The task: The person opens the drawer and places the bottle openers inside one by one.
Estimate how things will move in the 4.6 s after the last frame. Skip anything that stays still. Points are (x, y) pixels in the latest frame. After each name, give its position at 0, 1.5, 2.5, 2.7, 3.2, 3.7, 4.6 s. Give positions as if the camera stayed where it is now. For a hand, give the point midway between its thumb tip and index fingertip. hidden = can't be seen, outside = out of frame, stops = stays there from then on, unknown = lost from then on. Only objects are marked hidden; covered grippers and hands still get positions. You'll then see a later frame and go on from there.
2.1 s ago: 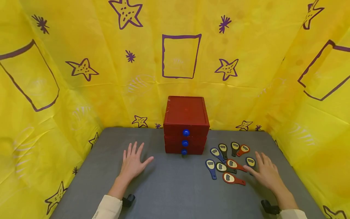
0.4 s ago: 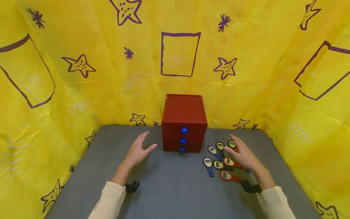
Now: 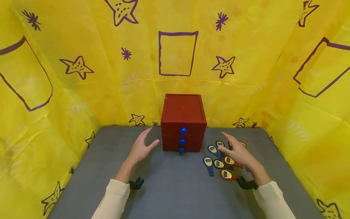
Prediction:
red drawer with blue knob: (184, 128) (184, 128) (184, 128) (184, 128) (184, 130) (184, 134) (184, 143)
left hand: (153, 135) (161, 117) stops
right hand: (220, 140) (197, 134) (180, 133) (180, 133) (180, 135) (181, 144) (180, 164)

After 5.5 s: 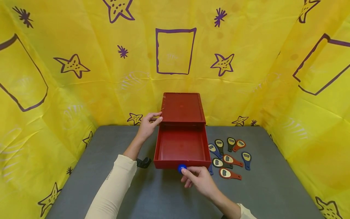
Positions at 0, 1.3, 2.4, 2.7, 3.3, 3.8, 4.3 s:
blue bottle opener: (247, 159) (247, 159) (247, 159) (247, 159) (246, 159) (248, 150) (231, 125)
right hand: (178, 175) (180, 175) (231, 155) (245, 160) (250, 164) (251, 159) (234, 134)

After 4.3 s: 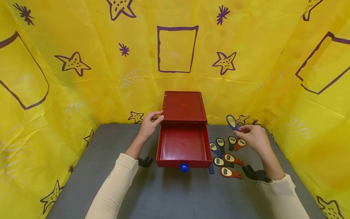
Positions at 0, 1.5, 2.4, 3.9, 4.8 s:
blue bottle opener: (233, 124) (171, 151) stops
black bottle opener: (232, 142) (232, 142) hidden (230, 141) (230, 126)
right hand: (236, 133) (173, 156) (216, 135) (232, 151) (234, 135)

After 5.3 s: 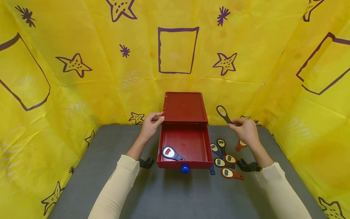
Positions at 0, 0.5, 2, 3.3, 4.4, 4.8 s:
black bottle opener: (224, 114) (205, 114) (179, 142) stops
right hand: (230, 125) (213, 124) (197, 130) (243, 141) (242, 148) (242, 148)

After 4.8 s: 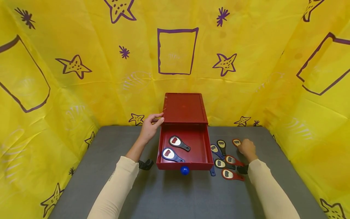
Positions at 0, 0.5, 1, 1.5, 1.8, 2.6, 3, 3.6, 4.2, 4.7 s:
red bottle opener: (238, 144) (237, 144) (236, 141) (236, 125) (235, 118) (219, 109) (205, 114) (192, 125) (188, 133) (188, 138)
right hand: (242, 148) (240, 151) (237, 145) (236, 128) (235, 121) (219, 112) (208, 118) (193, 130) (190, 137) (190, 141)

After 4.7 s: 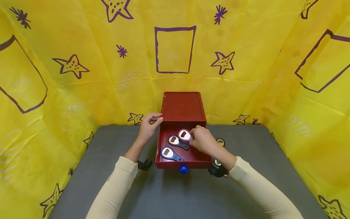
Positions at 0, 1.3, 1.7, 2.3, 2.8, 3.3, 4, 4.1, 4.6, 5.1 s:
red drawer with blue knob: (183, 147) (183, 147) (183, 147) (183, 147) (183, 147) (183, 147) (183, 146) (183, 146) (183, 146) (184, 139)
right hand: (188, 140) (187, 143) (191, 155) (196, 179) (188, 183) (182, 178) (180, 174) (181, 174) (181, 174) (181, 160)

